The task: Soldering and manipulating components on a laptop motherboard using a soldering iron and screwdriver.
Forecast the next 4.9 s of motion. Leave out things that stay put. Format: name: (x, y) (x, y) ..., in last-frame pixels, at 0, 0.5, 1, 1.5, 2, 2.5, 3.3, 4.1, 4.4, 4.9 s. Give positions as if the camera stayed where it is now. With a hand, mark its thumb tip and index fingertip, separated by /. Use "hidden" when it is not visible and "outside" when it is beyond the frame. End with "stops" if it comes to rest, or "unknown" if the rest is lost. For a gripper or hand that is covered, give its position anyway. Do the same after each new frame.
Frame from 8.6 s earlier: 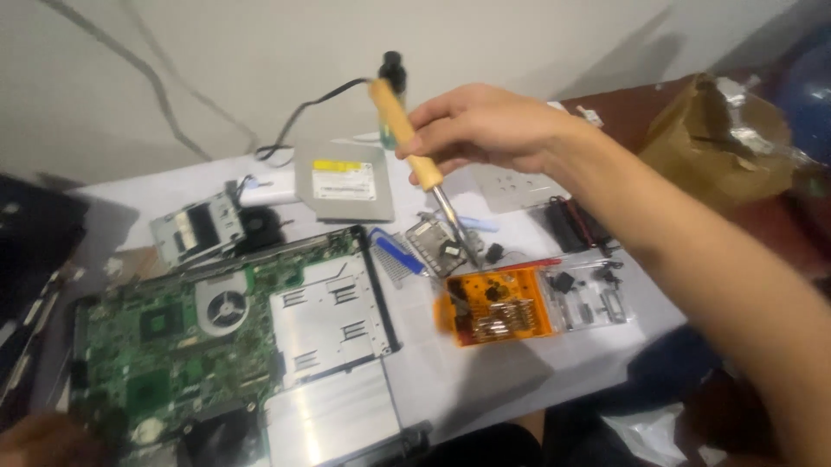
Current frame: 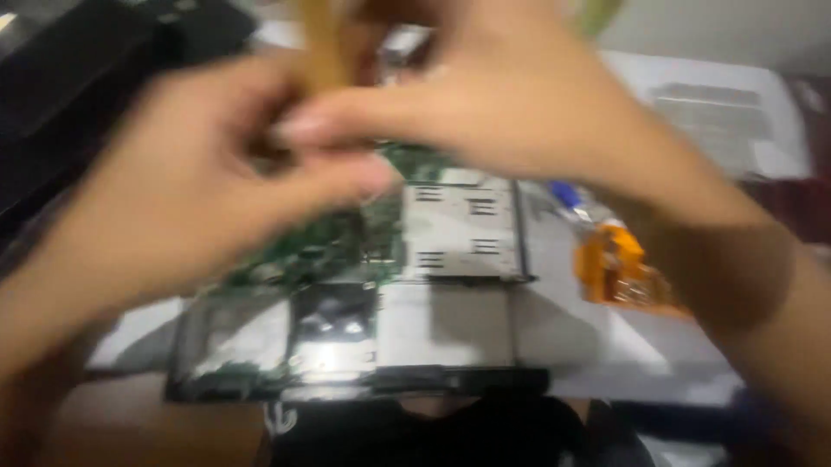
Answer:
soldering iron with wooden handle: (325, 71) (211, 87) (146, 96) (179, 116) (198, 122) (227, 127) (236, 155) (246, 154) stops
small amber lump of rosin flux: hidden hidden hidden hidden (390, 174) (400, 183) (371, 218) (371, 221) (374, 225) (378, 228)
right hand: (297, 119)/(339, 64) (699, 129)/(679, 126) (668, 278)/(658, 267) (535, 191)/(510, 176) (424, 189)/(403, 168) (418, 192)/(402, 177) (391, 230)/(375, 220) (399, 233)/(376, 219) (397, 234)/(386, 218) (398, 237)/(388, 217)

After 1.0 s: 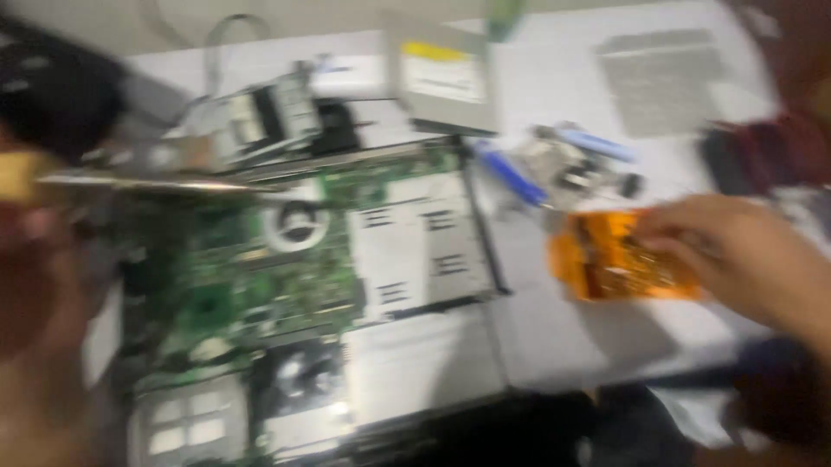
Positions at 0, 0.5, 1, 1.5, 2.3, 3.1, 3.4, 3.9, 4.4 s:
soldering iron with wooden handle: (26, 178) (47, 209) (75, 210) (118, 203) (136, 235) (147, 232) stops
small amber lump of rosin flux: hidden hidden (335, 204) (348, 211) (324, 258) (325, 260) (331, 262) (336, 263) (339, 263)
left hand: outside outside outside (45, 163)/(46, 164) (75, 193)/(62, 182) (93, 190)/(77, 187) (90, 191)/(71, 187) (100, 197)/(81, 187) (109, 203)/(90, 192)
right hand: (652, 248)/(641, 237) (496, 193)/(466, 181) (375, 214)/(348, 195) (370, 218)/(349, 204) (348, 266)/(328, 258) (358, 266)/(330, 257) (357, 267)/(341, 252) (360, 269)/(345, 250) (366, 269)/(350, 252)

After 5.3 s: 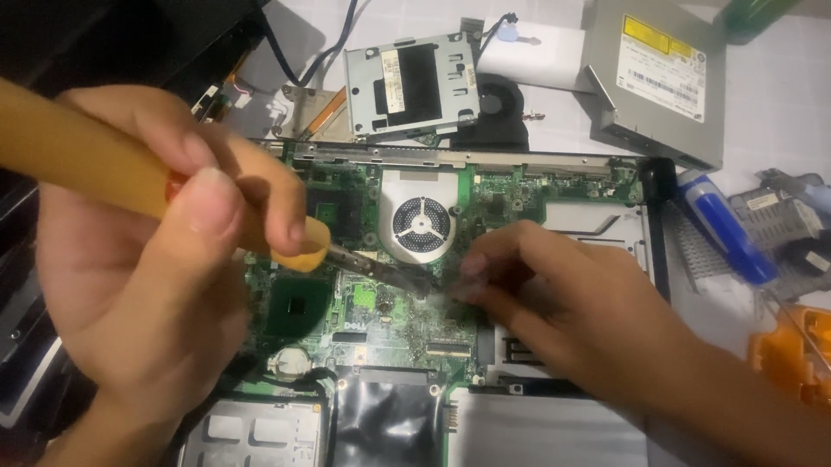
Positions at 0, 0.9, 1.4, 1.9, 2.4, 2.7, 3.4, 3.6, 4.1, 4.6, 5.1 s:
soldering iron with wooden handle: (270, 233) (260, 270) (270, 291) (277, 292) (275, 277) (279, 266) (290, 269) (291, 269) (284, 267) (264, 270) (273, 282)
small amber lump of rosin flux: (454, 285) (450, 280) (450, 281) (451, 281) (467, 262) (473, 254) (474, 253) (475, 254) (467, 270) (454, 283) (452, 284)
left hand: (225, 189)/(191, 162) (185, 236)/(151, 209) (173, 242)/(142, 217) (183, 244)/(158, 215) (200, 225)/(176, 192) (221, 229)/(201, 197) (231, 246)/(221, 212) (234, 248)/(223, 214) (214, 249)/(208, 216) (171, 266)/(176, 229) (184, 282)/(213, 234)
right hand: (488, 308)/(471, 283) (474, 293)/(457, 284) (475, 294)/(450, 287) (477, 296)/(453, 295) (495, 274)/(473, 265) (497, 264)/(474, 253) (499, 263)/(472, 251) (499, 264)/(472, 253) (491, 283)/(467, 275) (482, 291)/(454, 290) (480, 291)/(448, 288)

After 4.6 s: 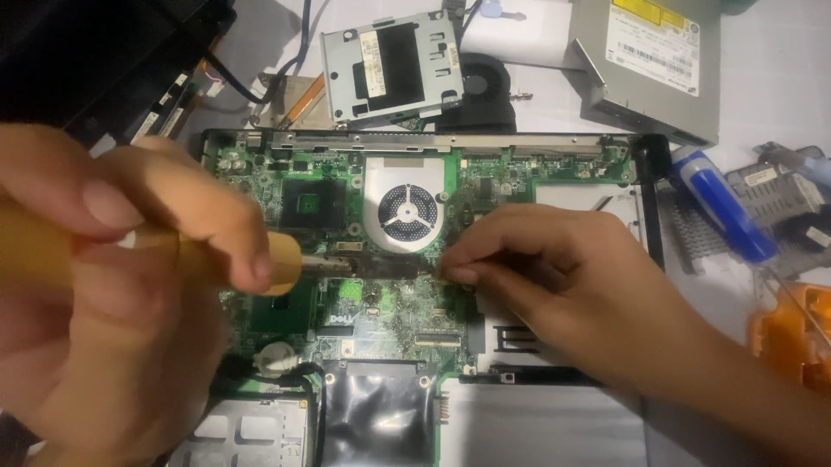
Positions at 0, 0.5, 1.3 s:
soldering iron with wooden handle: (227, 261) (233, 272) (246, 275)
left hand: (120, 259)/(127, 219) (133, 274)/(163, 223) (137, 279)/(158, 228)

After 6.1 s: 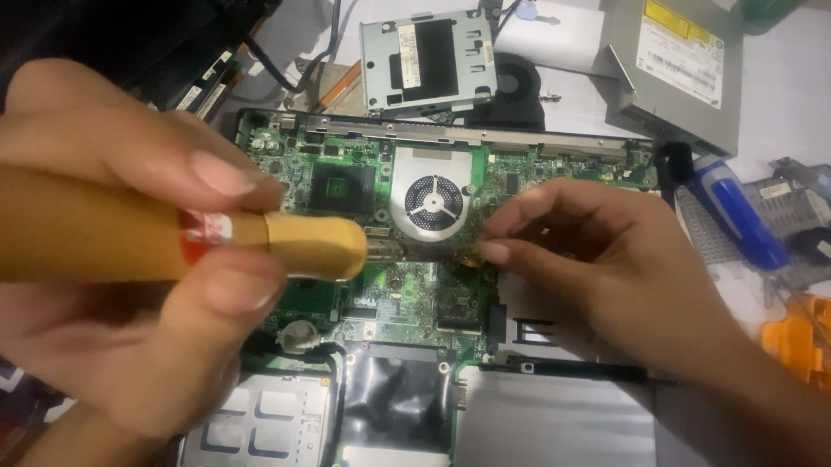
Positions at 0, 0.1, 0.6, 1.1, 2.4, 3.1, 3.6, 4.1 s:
soldering iron with wooden handle: (279, 245) (286, 252) (288, 266) (265, 272) (224, 215) (233, 202) (240, 194) (264, 190)
small amber lump of rosin flux: (471, 254) (469, 255) (472, 248) (482, 226) (605, 133) (753, 55) (749, 61) (725, 66)
left hand: outside/(8, 245) (5, 262)/(13, 245) (70, 262)/(72, 244) (126, 256)/(122, 238) (149, 157)/(188, 186) (148, 136)/(82, 45) (150, 114)/(55, 13) (184, 114)/(92, 31)
right hand: (494, 252)/(488, 244) (489, 255)/(489, 247) (487, 257)/(484, 246) (511, 232)/(501, 224) (633, 140)/(614, 123) (788, 63)/(768, 12) (775, 70)/(746, 24) (753, 68)/(751, 37)

